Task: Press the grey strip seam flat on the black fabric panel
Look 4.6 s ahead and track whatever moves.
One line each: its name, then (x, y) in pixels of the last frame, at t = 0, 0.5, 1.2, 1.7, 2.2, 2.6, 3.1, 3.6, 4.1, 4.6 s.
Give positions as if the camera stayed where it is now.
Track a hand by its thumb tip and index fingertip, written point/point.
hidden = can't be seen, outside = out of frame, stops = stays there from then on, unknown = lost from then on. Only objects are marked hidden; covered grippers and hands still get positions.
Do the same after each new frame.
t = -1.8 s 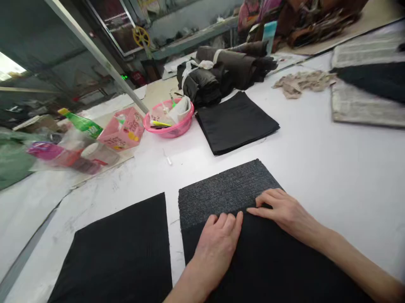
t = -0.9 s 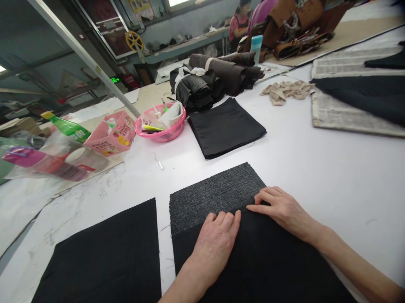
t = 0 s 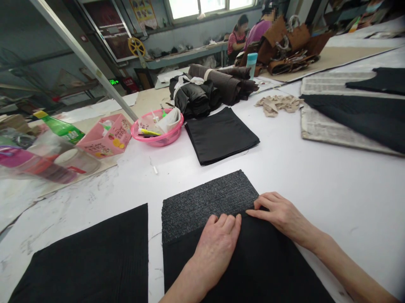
left hand: (232, 232)/(242, 215) (238, 229)/(246, 213) (245, 227)/(252, 211) (248, 225)/(256, 211) (251, 225)/(259, 209) (252, 226)/(259, 208) (254, 225)/(261, 208) (255, 224)/(263, 206) stops
right hand: (259, 212)/(247, 212) (264, 210)/(254, 209) (266, 211)/(254, 210) (270, 208)/(260, 208) (270, 208)/(261, 207) (274, 207)/(266, 203) (273, 207)/(265, 206) (274, 207)/(265, 203) (275, 209)/(265, 206) (283, 209)/(268, 205)

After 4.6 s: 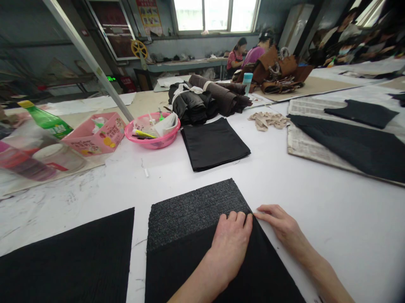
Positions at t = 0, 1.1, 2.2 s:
black fabric panel with grey strip: (214, 251) (213, 270) (215, 289)
left hand: (244, 234)/(252, 214) (138, 283)/(148, 268) (151, 294)/(161, 280)
right hand: (269, 218)/(255, 214) (269, 221)/(258, 212) (244, 236)/(252, 233)

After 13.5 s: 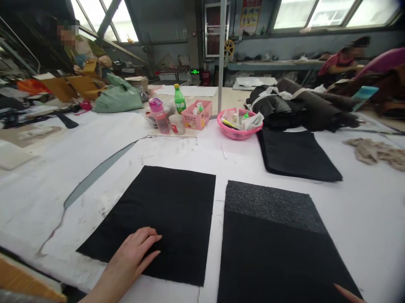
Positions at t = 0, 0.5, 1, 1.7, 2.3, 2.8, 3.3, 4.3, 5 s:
black fabric panel with grey strip: (278, 248) (280, 247) (282, 245) (284, 244) (279, 246) (276, 248) (279, 241) (279, 235) (279, 235)
left hand: (156, 250)/(161, 239) (232, 257)/(236, 247) (237, 239)/(240, 227) (234, 223)/(229, 213) (238, 222)/(235, 217) (238, 222)/(235, 216) (238, 220)/(235, 212) (232, 212)/(230, 213) (232, 212)/(230, 214)

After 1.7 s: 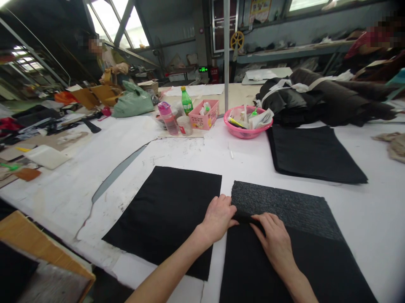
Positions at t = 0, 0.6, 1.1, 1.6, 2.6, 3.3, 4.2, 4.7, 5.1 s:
black fabric panel with grey strip: (291, 249) (286, 251) (283, 252) (286, 245) (286, 239) (286, 239) (288, 241) stops
left hand: (239, 224)/(233, 214) (243, 223)/(240, 219) (243, 223)/(240, 217) (243, 221)/(239, 213) (236, 213)/(235, 214) (236, 213)/(235, 214) (230, 214)/(229, 215) (233, 217)/(236, 211) (238, 224)/(242, 218)
right hand: (254, 223)/(253, 219) (274, 229)/(281, 228) unknown

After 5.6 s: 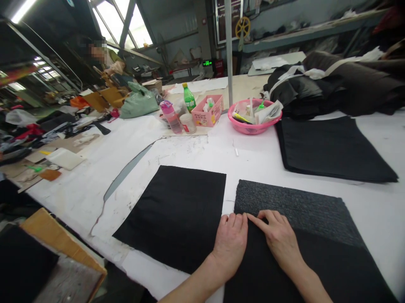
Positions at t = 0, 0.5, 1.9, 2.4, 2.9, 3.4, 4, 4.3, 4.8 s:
black fabric panel with grey strip: (299, 246) (302, 255) (307, 263) (308, 263) (310, 265) (309, 263) (310, 261) (312, 263) (313, 264)
left hand: (241, 227)/(245, 216) (240, 227)/(247, 215) (251, 229)/(262, 219) (257, 231)/(270, 221) (263, 232)/(277, 224) (273, 235)/(287, 227) (281, 238)/(296, 230) (284, 239)/(301, 232) (291, 242)/(309, 235)
right hand: (263, 222)/(249, 214) (270, 222)/(259, 216) (283, 228)/(272, 223) (291, 230)/(280, 225) (298, 233)/(286, 226) (308, 236)/(296, 230) (319, 239)/(304, 232) (330, 242)/(312, 233) (331, 244)/(314, 235)

